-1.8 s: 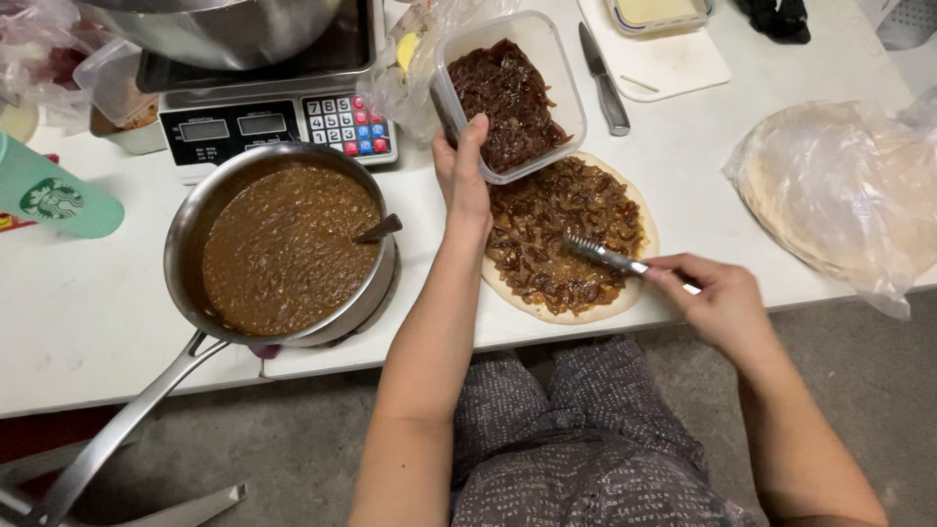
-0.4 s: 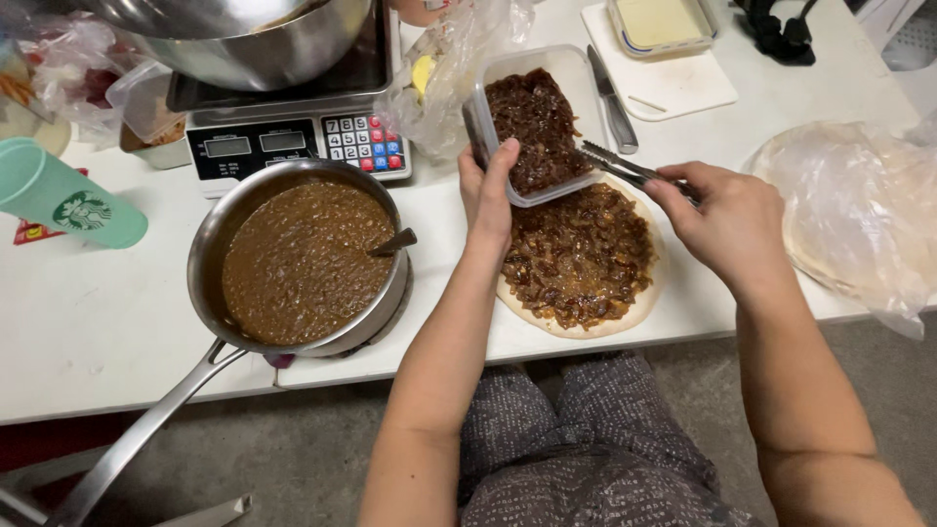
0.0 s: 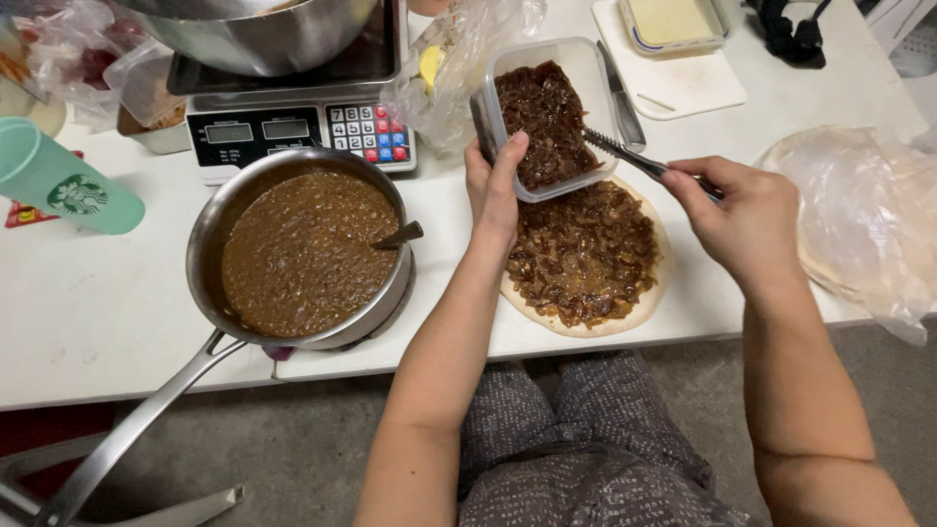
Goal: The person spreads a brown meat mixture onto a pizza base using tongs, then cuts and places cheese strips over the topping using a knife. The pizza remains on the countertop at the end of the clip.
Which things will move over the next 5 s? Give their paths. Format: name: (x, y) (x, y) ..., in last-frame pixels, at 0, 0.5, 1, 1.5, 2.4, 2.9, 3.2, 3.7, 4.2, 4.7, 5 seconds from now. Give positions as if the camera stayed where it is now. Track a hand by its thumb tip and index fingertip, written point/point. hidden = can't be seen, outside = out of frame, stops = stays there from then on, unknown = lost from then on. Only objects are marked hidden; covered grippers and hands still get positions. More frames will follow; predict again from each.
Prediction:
metal tongs: (644, 164) (633, 170) (632, 170) (688, 205) (663, 285) (659, 291) (663, 289) (669, 238) (634, 185) (664, 258) (633, 283)
left hand: (517, 139)/(496, 131) (522, 140)/(500, 131) (518, 140)/(499, 131) (513, 139)/(490, 131) (506, 136)/(487, 126) (503, 137)/(485, 128) (503, 136)/(483, 128) (509, 138)/(492, 130) (525, 143)/(501, 134) (502, 133)/(481, 126) (499, 133)/(482, 129)
right hand: (670, 179)/(679, 168) (646, 182)/(657, 171) (646, 181)/(654, 171) (725, 227)/(730, 210) (681, 303)/(686, 290) (681, 308)/(685, 293) (690, 308)/(691, 295) (698, 260)/(702, 240) (655, 197)/(659, 185) (696, 281)/(690, 267) (651, 294)/(655, 283)

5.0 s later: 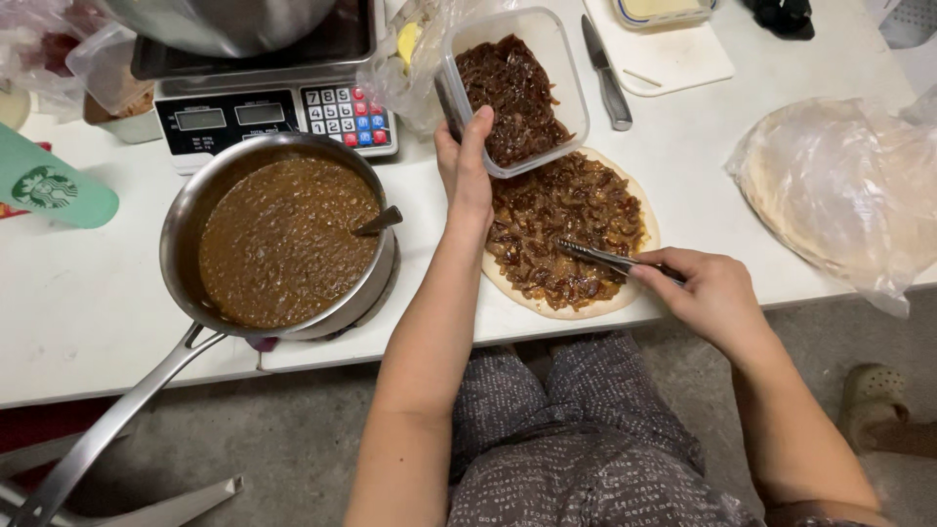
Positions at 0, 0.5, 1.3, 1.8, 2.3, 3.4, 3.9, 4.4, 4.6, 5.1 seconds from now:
clear plastic container of brown topping: (514, 91) (514, 90) (516, 91) (525, 94) (540, 96) (508, 91) (548, 116) (574, 52) (545, 24) (522, 15)
metal tongs: (621, 263) (618, 268) (624, 276) (650, 197) (623, 165) (633, 279) (646, 121) (636, 49) outside outside
left hand: (482, 113)/(466, 110) (483, 113)/(466, 108) (483, 114)/(463, 109) (492, 116)/(475, 110) (506, 119)/(485, 113) (479, 116)/(458, 108) (500, 115)/(531, 118) (539, 35)/(566, 57) (513, 8)/(525, 34) outside/(515, 5)
right hand: (639, 274)/(643, 263) (636, 280)/(640, 265) (641, 290)/(646, 275) (674, 213)/(682, 195) (640, 177)/(645, 164) (659, 296)/(655, 281) (661, 156)/(703, 135) (797, 143)/(842, 84) (761, 225)/(781, 195) (721, 243)/(738, 227)

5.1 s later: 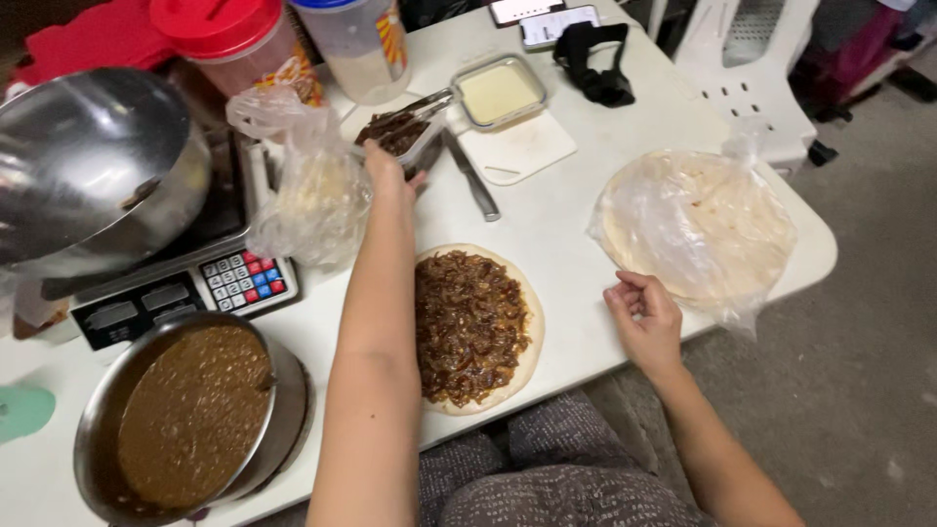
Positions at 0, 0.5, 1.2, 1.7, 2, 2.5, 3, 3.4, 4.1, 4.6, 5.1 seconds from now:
clear plastic container of brown topping: (398, 136) (391, 133) (417, 131) stops
kitchen knife with grey handle: (468, 171) (468, 171) (501, 131) (270, 185) (333, 155) (427, 180) (550, 177) (539, 174) (535, 174) (531, 180) (491, 298)
clear plastic bag of cheese: (306, 184) (306, 184) (343, 182) (324, 172) (350, 180) stops
yellow cheese wedge: hidden hidden hidden hidden hidden hidden hidden hidden (327, 170) (358, 221) (439, 284)
left hand: (361, 127)/(385, 136) (407, 155)/(386, 144) (408, 232)/(405, 216) (351, 228)/(321, 218) (375, 226)/(353, 212) (329, 205)/(317, 200) (325, 175)/(298, 183) (324, 168)/(307, 162) (318, 168)/(301, 157) (360, 232)/(348, 211) (433, 286)/(432, 261)
right hand: (610, 294)/(620, 276) (484, 213)/(497, 195) (512, 181)/(528, 182) (312, 206)/(303, 188) (357, 181)/(356, 154) (432, 207)/(426, 190) (533, 207)/(532, 202) (526, 211)/(528, 206) (526, 212)/(529, 207) (528, 215)/(530, 212) (523, 331)/(531, 323)

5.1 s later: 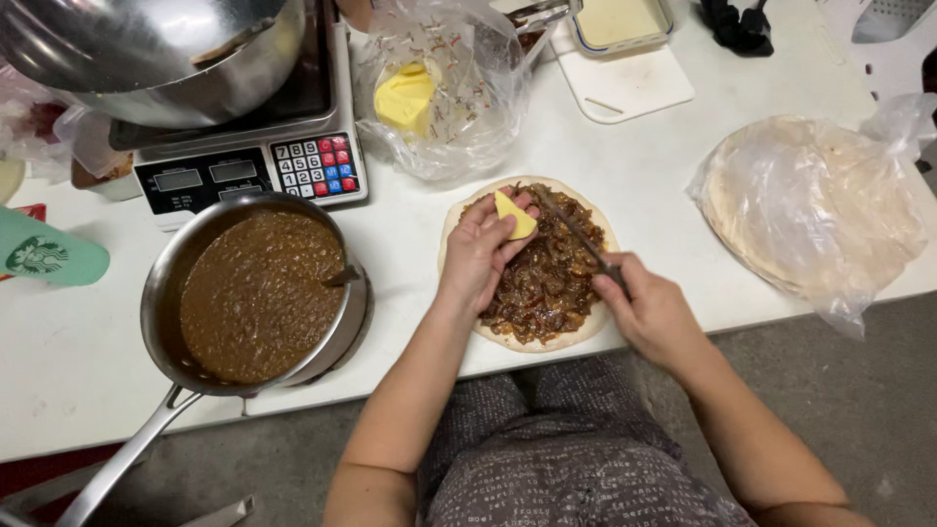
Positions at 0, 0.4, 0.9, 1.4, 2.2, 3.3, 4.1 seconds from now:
kitchen knife with grey handle: (583, 240) (563, 256) (563, 250) (584, 234) (586, 266) (561, 258) (555, 260)
yellow cheese wedge: (514, 217) (517, 221) (518, 222) (482, 183) hidden hidden hidden
thin cheese strip: hidden hidden (523, 213) (556, 201) (550, 214) (518, 222) (516, 218)
left hand: (510, 216)/(509, 191) (511, 216)/(512, 192) (513, 217)/(518, 194) (480, 177)/(475, 158) (488, 172)/(492, 153) (508, 217)/(516, 197) (509, 215)/(515, 196)
right hand: (598, 282)/(603, 276) (576, 283)/(591, 280) (573, 279)/(599, 278) (603, 274)/(621, 274) (609, 309)/(601, 323) (581, 300)/(590, 297) (565, 292)/(581, 293)

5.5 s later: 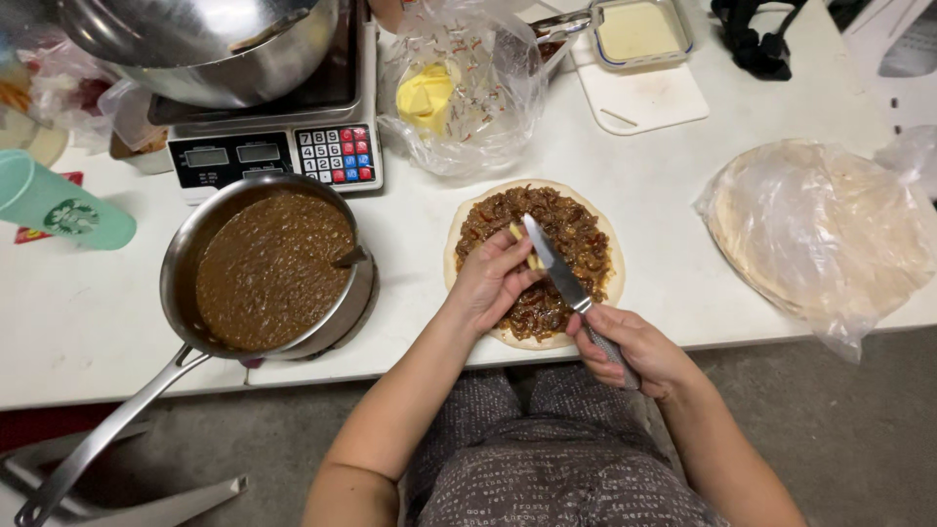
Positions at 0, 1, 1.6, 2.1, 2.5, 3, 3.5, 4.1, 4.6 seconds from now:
kitchen knife with grey handle: (571, 291) (629, 260) (631, 258) (632, 258) (633, 257) (618, 259) (573, 276) (565, 269) (564, 265)
thin cheese strip: (523, 244) (466, 198) (457, 201) (468, 203) (467, 202) (465, 207) stops
thin cheese strip: hidden hidden hidden hidden hidden (479, 202) (532, 222) stops
left hand: (528, 240)/(537, 232) (470, 206)/(461, 202) (460, 208)/(457, 203) (461, 211)/(465, 203) (461, 210)/(462, 204) (486, 207)/(493, 203) (527, 221)/(533, 196) (537, 228)/(538, 200) (531, 226)/(538, 202)
right hand: (593, 310)/(575, 333) (636, 275)/(617, 292) (637, 274)/(619, 291) (640, 273)/(622, 290) (640, 272)/(622, 289) (628, 277)/(604, 293) (582, 305)/(583, 300) (577, 306)/(582, 300) (576, 294)/(592, 290)

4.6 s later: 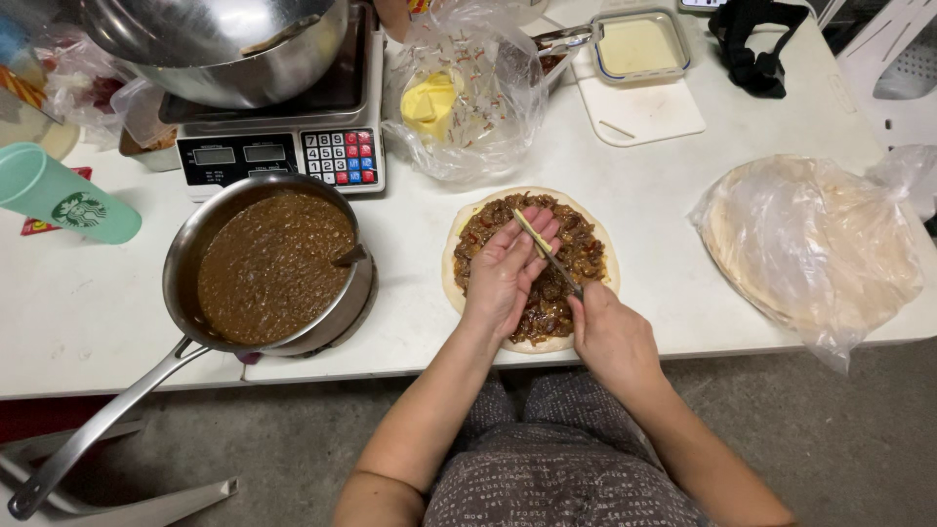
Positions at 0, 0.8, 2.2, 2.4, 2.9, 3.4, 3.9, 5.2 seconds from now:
kitchen knife with grey handle: (561, 271) (599, 260) (553, 302) (553, 303) (562, 303) (607, 275) (630, 265) (632, 261)
thin cheese strip: (531, 230) (457, 250) (457, 260) stops
thin cheese strip: hidden hidden (506, 241) (504, 242) (511, 269) (488, 217) hidden (533, 189)
left hand: (528, 232)/(536, 209) (456, 259)/(452, 248) (507, 255)/(516, 239) (505, 254)/(513, 245) (509, 251)/(520, 248) (483, 208)/(491, 210) (487, 190)/(487, 191) (513, 192)/(540, 180)
right hand: (571, 300)/(587, 297) (608, 298)/(609, 309) (578, 321)/(556, 346) (578, 321)/(557, 344) (585, 318)/(566, 338) (624, 292)/(603, 312) (644, 280)/(621, 297) (647, 278)/(624, 294)

